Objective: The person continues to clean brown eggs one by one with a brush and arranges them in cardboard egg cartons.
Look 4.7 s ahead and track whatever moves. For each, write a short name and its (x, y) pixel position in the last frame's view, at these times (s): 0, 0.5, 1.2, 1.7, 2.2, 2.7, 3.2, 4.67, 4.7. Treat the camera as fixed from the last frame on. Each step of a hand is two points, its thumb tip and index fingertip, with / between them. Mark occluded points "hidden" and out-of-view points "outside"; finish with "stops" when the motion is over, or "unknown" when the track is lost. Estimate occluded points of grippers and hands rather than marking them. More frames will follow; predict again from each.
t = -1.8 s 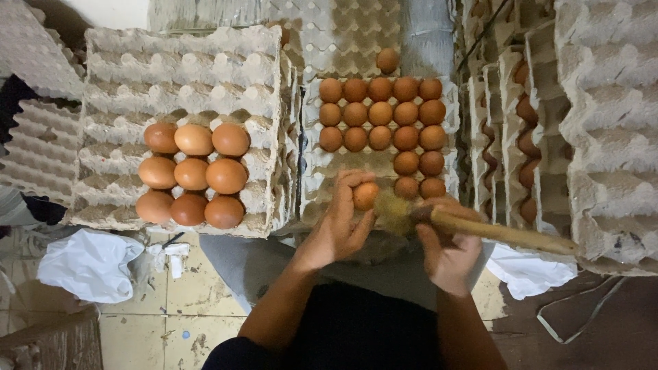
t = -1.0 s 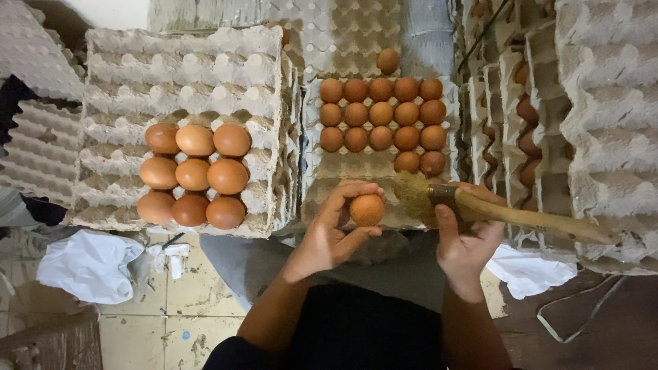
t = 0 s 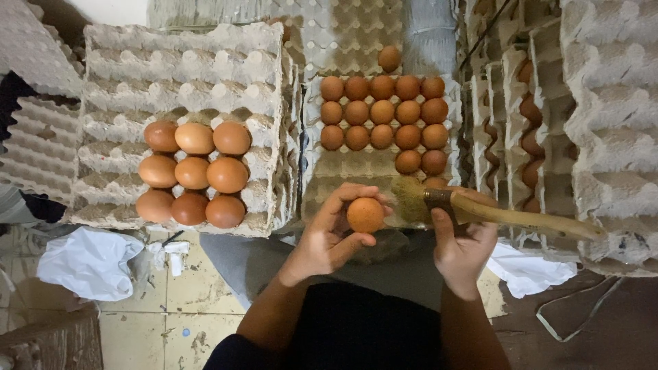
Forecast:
wooden-handled brush: (493, 215) (484, 233) (499, 242) (499, 242) (498, 243) (484, 252) (463, 243) (474, 247) (474, 251)
brown egg: (365, 215) (368, 209) (365, 222) (370, 224) (372, 230) (370, 209) (367, 203) (367, 198) (368, 197)
left hand: (376, 242)/(374, 190) (381, 228)/(375, 186) (380, 250)/(367, 207) (386, 250)/(374, 222) (388, 254)/(363, 227) (378, 227)/(375, 185) (363, 209)/(377, 183) (356, 202)/(378, 179) (358, 204)/(379, 181)
right hand: (436, 204)/(460, 196) (412, 226)/(438, 211) (425, 230)/(450, 219) (425, 228)/(450, 218) (426, 229)/(450, 219) (415, 243)/(436, 229) (394, 231)/(413, 215) (424, 223)/(435, 219) (422, 225)/(433, 221)

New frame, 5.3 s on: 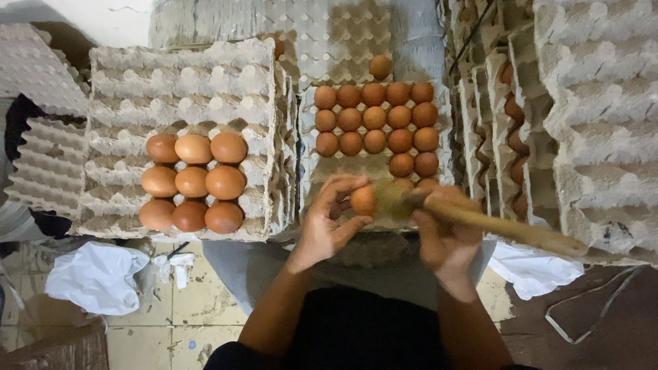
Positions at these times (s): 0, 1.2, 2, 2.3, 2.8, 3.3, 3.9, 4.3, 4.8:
wooden-handled brush: (476, 220) (451, 200) (444, 204) (463, 212) (470, 216) (465, 219) (462, 216) (446, 231) (448, 221)
brown egg: (365, 200) (133, 211) (125, 153) (129, 147) stops
brown egg: (351, 143) (351, 143) (351, 143) (351, 143) (351, 143) (351, 142) (353, 171) (364, 192) (363, 201)
left hand: (371, 220)/(362, 182) (145, 229)/(96, 213) (132, 166)/(110, 135) (108, 223)/(83, 215) (381, 165)/(360, 171) (345, 145)/(348, 134) (354, 182)/(347, 147) (351, 199)/(375, 175) (352, 195)/(370, 176)
right hand: (409, 210)/(429, 200) (409, 206)/(423, 191) (405, 211)/(415, 196) (416, 211)/(432, 195) (425, 213)/(445, 202) (422, 216)/(439, 201) (418, 213)/(433, 198) (387, 223)/(407, 209) (403, 212)/(418, 198)

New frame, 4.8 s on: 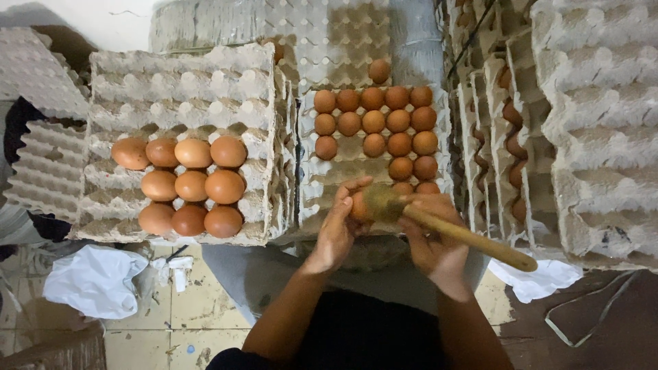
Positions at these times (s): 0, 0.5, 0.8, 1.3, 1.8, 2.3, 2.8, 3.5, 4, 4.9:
wooden-handled brush: (447, 228) (450, 220) (441, 234) (456, 223) (466, 224) (459, 226) (458, 209) (452, 238) (457, 219) (460, 222)
brown egg: (362, 207) (363, 202) (365, 200) (363, 207) (372, 208) (375, 204) (368, 206) (363, 198) (359, 197) (366, 206)
left hand: (351, 201)/(369, 182) (349, 194)/(369, 180) (355, 199)/(374, 182) (353, 196)/(371, 183) (360, 199)/(376, 194) (380, 219)/(373, 190) (375, 222)/(368, 189) (360, 211)/(356, 184) (351, 201)/(355, 175) (356, 206)/(368, 190)
right hand: (402, 218)/(417, 204) (402, 208)/(416, 197) (393, 223)/(404, 213) (411, 214)/(423, 202) (414, 215)/(428, 204) (404, 231)/(416, 217) (410, 205)/(425, 196) (394, 233)/(410, 221) (404, 216)/(425, 202) (410, 213)/(426, 205)

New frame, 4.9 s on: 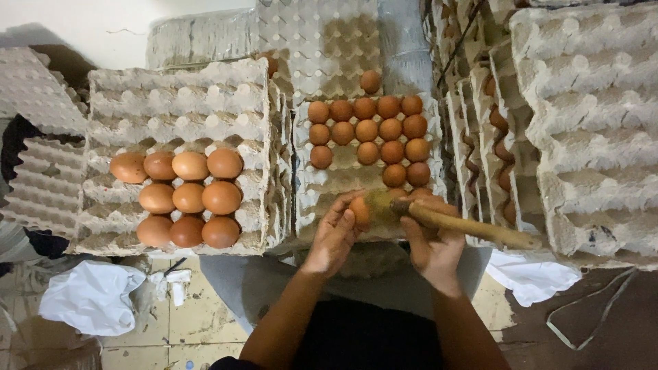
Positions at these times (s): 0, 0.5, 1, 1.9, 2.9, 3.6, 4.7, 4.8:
wooden-handled brush: (449, 222) (450, 231) (439, 246) (426, 227) (454, 235) (430, 245) (435, 231) (440, 213)
brown egg: (360, 211) (354, 212) (357, 220) (70, 176) (110, 176) stops
brown egg: (321, 157) (321, 157) (321, 157) (321, 157) (321, 157) (322, 162) (357, 209) (357, 213)
left hand: (349, 210)/(362, 195) (344, 214)/(353, 196) (357, 234)/(356, 207) (75, 180)/(50, 168) (328, 253)/(329, 243) (331, 164)/(317, 160) (360, 218)/(353, 193) (366, 229)/(354, 197)
right hand: (402, 215)/(417, 207) (395, 222)/(413, 214) (390, 238)/(404, 228) (393, 226)/(396, 214) (416, 228)/(430, 218) (392, 238)/(403, 228) (385, 234)/(396, 221) (397, 220)/(406, 210)

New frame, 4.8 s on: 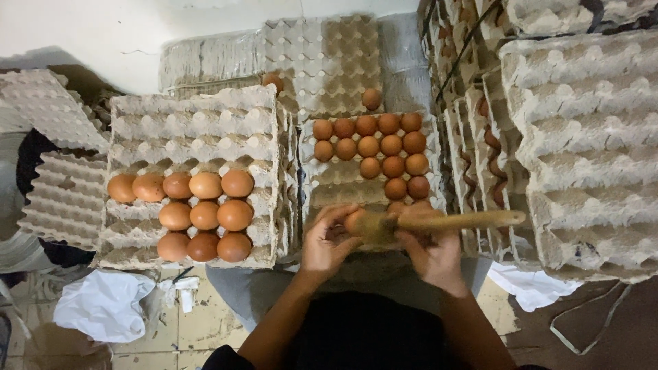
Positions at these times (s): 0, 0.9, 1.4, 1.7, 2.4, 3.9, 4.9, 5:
wooden-handled brush: (437, 222) (406, 244) (400, 257) (408, 241) (411, 238) (422, 236) (450, 222) (450, 219)
brown egg: (356, 222) (346, 225) (349, 225) (347, 218) (348, 214) (346, 218) (319, 292) (241, 314)
left hand: (365, 237)/(353, 206) (339, 230)/(355, 220) (337, 222)/(349, 209) (336, 213)/(355, 203) (337, 214)/(357, 201) (339, 225)/(342, 202) (310, 310)/(334, 269) (244, 346)/(245, 282)
right hand: (395, 229)/(403, 219) (372, 248)/(376, 239) (359, 260)/(365, 247) (366, 232)/(373, 224) (368, 236)/(379, 225) (381, 236)/(391, 225) (407, 220)/(415, 209) (411, 220)/(419, 208)

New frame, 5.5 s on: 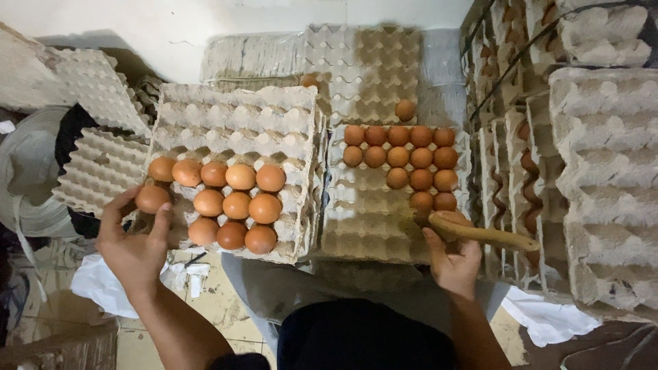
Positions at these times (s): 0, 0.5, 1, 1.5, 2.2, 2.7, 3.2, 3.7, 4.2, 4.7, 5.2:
wooden-handled brush: (471, 232) (487, 235) (496, 252) (507, 257) (474, 242) (482, 203) (464, 213) (441, 228) (450, 226) (468, 218) (476, 213)
brown egg: (153, 199) (166, 188) stops
brown egg: hidden hidden (421, 223) (410, 213) (384, 204) (389, 217) (383, 216) (387, 215) stops
left hand: (163, 205)/(137, 191) (124, 218)/(96, 212) (419, 246)/(423, 218) (417, 222)/(407, 200) (390, 221)/(383, 190) (396, 229)/(392, 200) (370, 213)/(393, 201) (374, 207)/(394, 196) (376, 208)/(396, 197) (376, 215)/(396, 205) (384, 220)/(393, 203)
right hand: (429, 230)/(436, 219) (445, 228)/(459, 217) (461, 230)/(486, 230) (465, 236)/(492, 230) (420, 237)/(440, 226) (435, 220)/(468, 196) (428, 227)/(451, 205) (405, 247)/(428, 223) (411, 241)/(436, 220) (429, 229)/(454, 211) (438, 223)/(464, 205)

